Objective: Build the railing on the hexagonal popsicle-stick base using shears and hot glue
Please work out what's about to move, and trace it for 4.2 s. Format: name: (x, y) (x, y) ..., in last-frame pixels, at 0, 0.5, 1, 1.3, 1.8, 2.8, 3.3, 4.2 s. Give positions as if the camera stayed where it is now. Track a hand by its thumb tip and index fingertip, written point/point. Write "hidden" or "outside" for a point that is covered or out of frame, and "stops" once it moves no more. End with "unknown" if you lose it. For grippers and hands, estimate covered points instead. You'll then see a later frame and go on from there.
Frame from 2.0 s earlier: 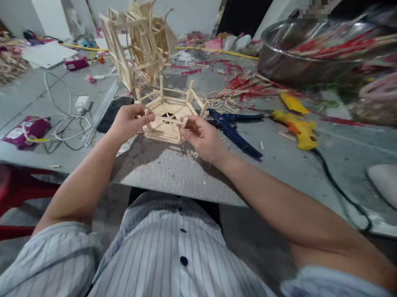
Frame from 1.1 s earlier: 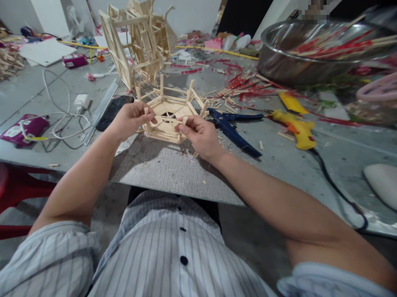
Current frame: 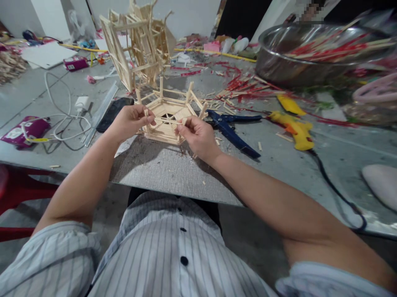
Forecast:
hexagonal wooden stick base: (168, 119) (168, 119) (168, 119) (171, 117) (177, 114) stops
short thin wooden stick: (166, 120) (165, 120) (165, 120) (147, 108) (144, 118) (141, 131) (143, 133) (145, 136)
left hand: (156, 121)/(152, 122) (154, 124)/(151, 119) (153, 124)/(152, 116) (141, 116)/(144, 108) (149, 132)/(155, 128) (139, 135)/(136, 134) (167, 136)/(166, 127) (141, 136)/(138, 139)
right hand: (175, 125)/(178, 130) (174, 127)/(176, 125) (172, 130)/(176, 123) (180, 125)/(182, 122) (195, 117)/(196, 111) (208, 111)/(210, 98) (198, 128)/(193, 127) (193, 129)/(188, 128)

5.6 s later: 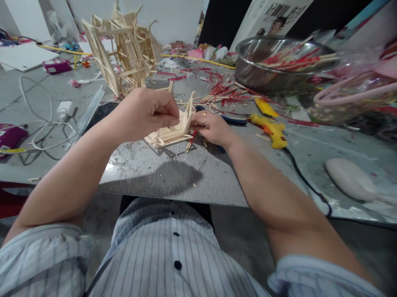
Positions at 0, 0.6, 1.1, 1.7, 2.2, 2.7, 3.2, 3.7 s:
short thin wooden stick: (181, 112) (181, 114) (180, 114) (182, 116) (182, 116) (178, 103) stops
yellow hot glue gun: (271, 129) (271, 129) (271, 129) (271, 129) (271, 129) (271, 129) (269, 125) (281, 103)
left hand: (172, 121)/(173, 119) (171, 112)/(169, 114) (172, 113)/(169, 115) (173, 115)/(170, 117) (174, 116)/(172, 118) (172, 105)/(169, 107) (171, 105)/(172, 103) (173, 105)/(174, 107)
right hand: (189, 128)/(183, 130) (190, 139)/(187, 139) (189, 135)/(185, 136) (188, 133)/(186, 133) (191, 131)/(187, 131) (270, 101)/(266, 100) (257, 131)/(270, 130) (271, 118)/(279, 112)

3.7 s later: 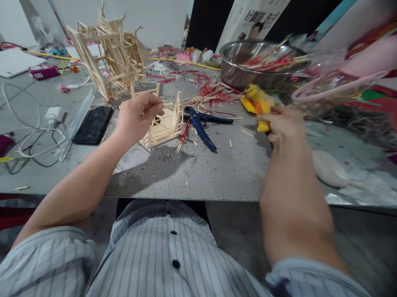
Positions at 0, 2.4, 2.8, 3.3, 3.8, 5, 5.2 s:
short thin wooden stick: (167, 104) (186, 73) (169, 127) stops
yellow hot glue gun: (261, 102) (253, 90) (226, 112) (218, 118) stops
left hand: (161, 108)/(162, 109) (187, 79)/(174, 89) (167, 128)/(162, 134) stops
right hand: (255, 116)/(261, 110) (220, 110)/(232, 104) (221, 118)/(217, 123) (210, 125)/(213, 130) (210, 125)/(215, 133) stops

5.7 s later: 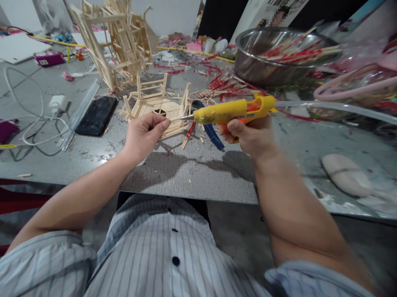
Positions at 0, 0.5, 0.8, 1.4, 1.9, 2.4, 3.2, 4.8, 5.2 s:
short thin wooden stick: (174, 120) (172, 120) (171, 120) (173, 118) (179, 125) (181, 127) (192, 124) (179, 118) (178, 119)
yellow hot glue gun: (233, 111) (227, 118) (229, 121) (236, 116) (263, 118) (279, 119) (277, 126) stops
left hand: (174, 121)/(166, 128) (172, 121)/(164, 129) (172, 120)/(162, 128) (174, 117)/(160, 128) (174, 129)/(168, 135) (177, 130)/(167, 139) (190, 125)/(181, 138) unknown
right hand: (224, 123)/(224, 129) (213, 131)/(218, 126) (212, 134)/(219, 123) (217, 128)/(222, 120) unknown

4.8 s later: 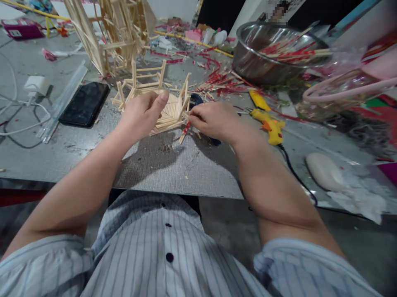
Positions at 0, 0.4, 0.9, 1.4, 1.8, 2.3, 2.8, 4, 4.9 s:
short thin wooden stick: (177, 111) (176, 113) (176, 113) (175, 113) (175, 113) (174, 114) (172, 116) stops

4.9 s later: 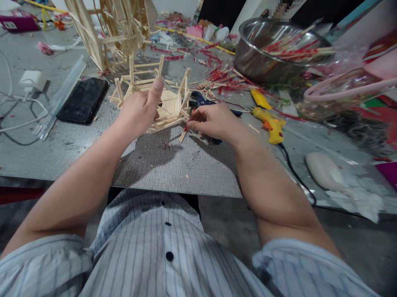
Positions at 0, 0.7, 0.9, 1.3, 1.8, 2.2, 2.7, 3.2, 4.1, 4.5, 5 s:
left hand: (162, 77)/(160, 115) (162, 79)/(161, 114) (163, 80)/(160, 113) (163, 82)/(160, 114) (173, 102)/(167, 101) (176, 123)/(168, 114) (170, 122)/(163, 120) (170, 124)/(165, 120) (167, 124)/(162, 123) (169, 123)/(166, 124) (168, 124)/(163, 127)
right hand: (187, 123)/(189, 124) (183, 123)/(181, 121) (184, 123)/(183, 122) (183, 123)/(184, 122) (182, 124)/(185, 123) (181, 121)/(185, 121) (186, 110)/(186, 116) (186, 114)/(183, 115) (184, 114)/(184, 115) (182, 113)/(184, 116) (186, 116)/(186, 121)

